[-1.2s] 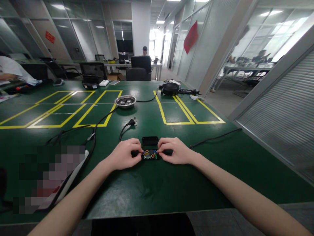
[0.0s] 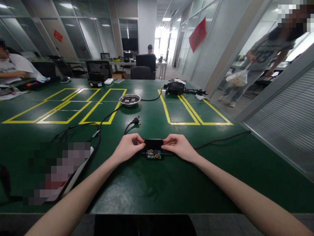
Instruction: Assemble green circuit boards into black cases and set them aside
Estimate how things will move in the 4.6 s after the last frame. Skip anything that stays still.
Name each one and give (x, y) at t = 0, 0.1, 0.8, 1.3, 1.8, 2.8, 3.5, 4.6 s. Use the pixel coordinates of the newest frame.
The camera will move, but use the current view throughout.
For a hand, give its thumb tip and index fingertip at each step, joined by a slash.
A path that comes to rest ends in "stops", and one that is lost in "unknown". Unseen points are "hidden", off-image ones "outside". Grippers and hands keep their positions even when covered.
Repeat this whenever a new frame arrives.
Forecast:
black case lid: (154, 143) (154, 144) (154, 146) (154, 150) (155, 151) (155, 148) (159, 150) (177, 124)
black case base: (154, 159) (154, 159) (154, 159) (154, 159) (155, 158) (155, 153) (159, 156) (176, 128)
left hand: (145, 144)/(143, 146) (146, 144)/(144, 146) (145, 149)/(142, 150) (146, 148)/(145, 151) (152, 153)/(148, 151) (156, 152)/(150, 152) (162, 159)/(156, 149) (153, 148)/(160, 137)
right hand: (160, 148)/(163, 145) (160, 148)/(164, 147) (161, 147)/(160, 146) (162, 156)/(166, 154) (157, 157)/(156, 152) (158, 152)/(154, 147) (161, 143)/(159, 145) (176, 125)/(182, 127)

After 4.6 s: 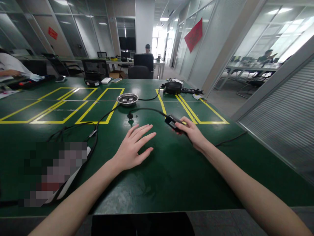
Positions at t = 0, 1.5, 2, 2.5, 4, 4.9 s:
green circuit board with power cord: hidden hidden (215, 119) (202, 121) (157, 153) (157, 150)
black case lid: (174, 123) hidden (211, 119) (197, 120) (156, 142) (153, 139)
black case base: (173, 127) hidden (212, 124) (200, 125) (159, 158) (156, 156)
left hand: (151, 147)/(158, 135) (152, 154)/(159, 148) (152, 154)/(157, 150) (152, 154)/(157, 150) (149, 159)/(155, 146) (149, 155)/(152, 149)

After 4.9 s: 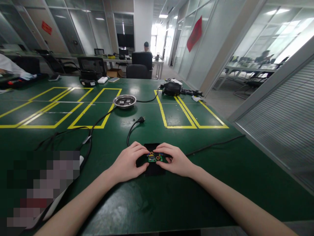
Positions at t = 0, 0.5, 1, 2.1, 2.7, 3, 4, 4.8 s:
green circuit board with power cord: (155, 157) (154, 155) (154, 167) (153, 164) (153, 164) (153, 164) (153, 164) hidden
black case lid: (152, 146) (152, 146) (152, 146) (152, 146) (150, 149) (152, 151) (153, 156) (154, 162)
left hand: (146, 163)/(151, 157) (144, 155)/(147, 154) (139, 166)/(141, 168) (141, 162)/(140, 169) (142, 150)/(143, 148) (144, 151)/(144, 148) (141, 158)/(145, 157) (143, 167)/(147, 163)
right hand: (157, 163)/(152, 154) (160, 157)/(155, 151) (164, 166)/(163, 168) (167, 164)/(166, 169) (158, 153)/(157, 149) (159, 151)/(156, 145) (161, 158)/(159, 157) (162, 171)/(161, 165)

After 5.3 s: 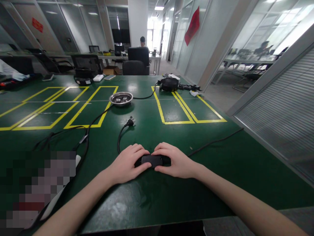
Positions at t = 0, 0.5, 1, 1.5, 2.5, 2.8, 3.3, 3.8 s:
black case lid: (152, 160) (152, 156) (154, 156) (151, 158) (155, 161) (155, 157) (208, 107) (204, 115)
black case base: (152, 167) (152, 162) (154, 161) (151, 164) (155, 166) (155, 162) (206, 110) (204, 118)
left hand: (150, 165)/(149, 158) (151, 163)/(145, 160) (148, 157)/(146, 158) (150, 168)/(151, 151) (148, 164)/(156, 157) (152, 164)/(157, 151) (146, 155)/(149, 157) (147, 157)/(149, 159)
right hand: (155, 170)/(151, 160) (153, 164)/(155, 160) (150, 162)/(150, 158) (154, 155)/(156, 150) (157, 173)/(155, 159) (156, 163)/(160, 156) (204, 108)/(211, 112) (200, 118)/(204, 115)

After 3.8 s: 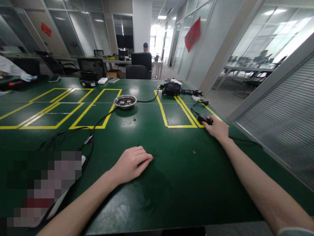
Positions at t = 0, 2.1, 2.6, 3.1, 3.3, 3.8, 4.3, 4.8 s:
green circuit board with power cord: hidden (208, 121) (191, 128) (170, 137) (154, 166) (156, 162) (154, 163) (157, 164)
black case lid: (207, 119) (201, 117) (183, 124) (161, 133) (144, 161) (145, 162) (149, 154) (152, 153)
black case base: (206, 123) (203, 124) (190, 132) (168, 145) (154, 183) (155, 179) stops
left hand: (151, 159)/(153, 161) (151, 160)/(154, 163) (151, 160)/(154, 163) (151, 159)/(155, 155) (153, 167)/(153, 157) (149, 173)/(145, 162) (150, 174)/(156, 155) (151, 174)/(153, 157)
right hand: (203, 122)/(206, 120) (206, 122)/(209, 112) unknown

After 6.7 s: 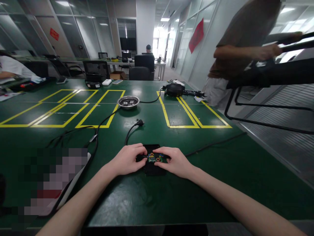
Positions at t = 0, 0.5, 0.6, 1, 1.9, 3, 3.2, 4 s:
green circuit board with power cord: (155, 158) (154, 156) (154, 156) (154, 168) (153, 163) (154, 162) (154, 162) hidden
black case lid: (152, 147) (152, 147) (152, 147) (152, 147) (152, 147) (153, 150) (153, 150) (155, 160)
left hand: (144, 159)/(145, 159) (145, 158)/(144, 159) (145, 157)/(144, 159) (146, 171)/(145, 171) (145, 162)/(141, 166) (146, 150)/(145, 146) (147, 149)/(146, 147) (150, 157)/(147, 160)
right hand: (155, 164)/(151, 154) (160, 157)/(158, 152) (163, 154)/(162, 152) (165, 167)/(167, 170) (166, 163)/(166, 166) (159, 150)/(157, 145) (160, 151)/(156, 145) (160, 160)/(160, 161)

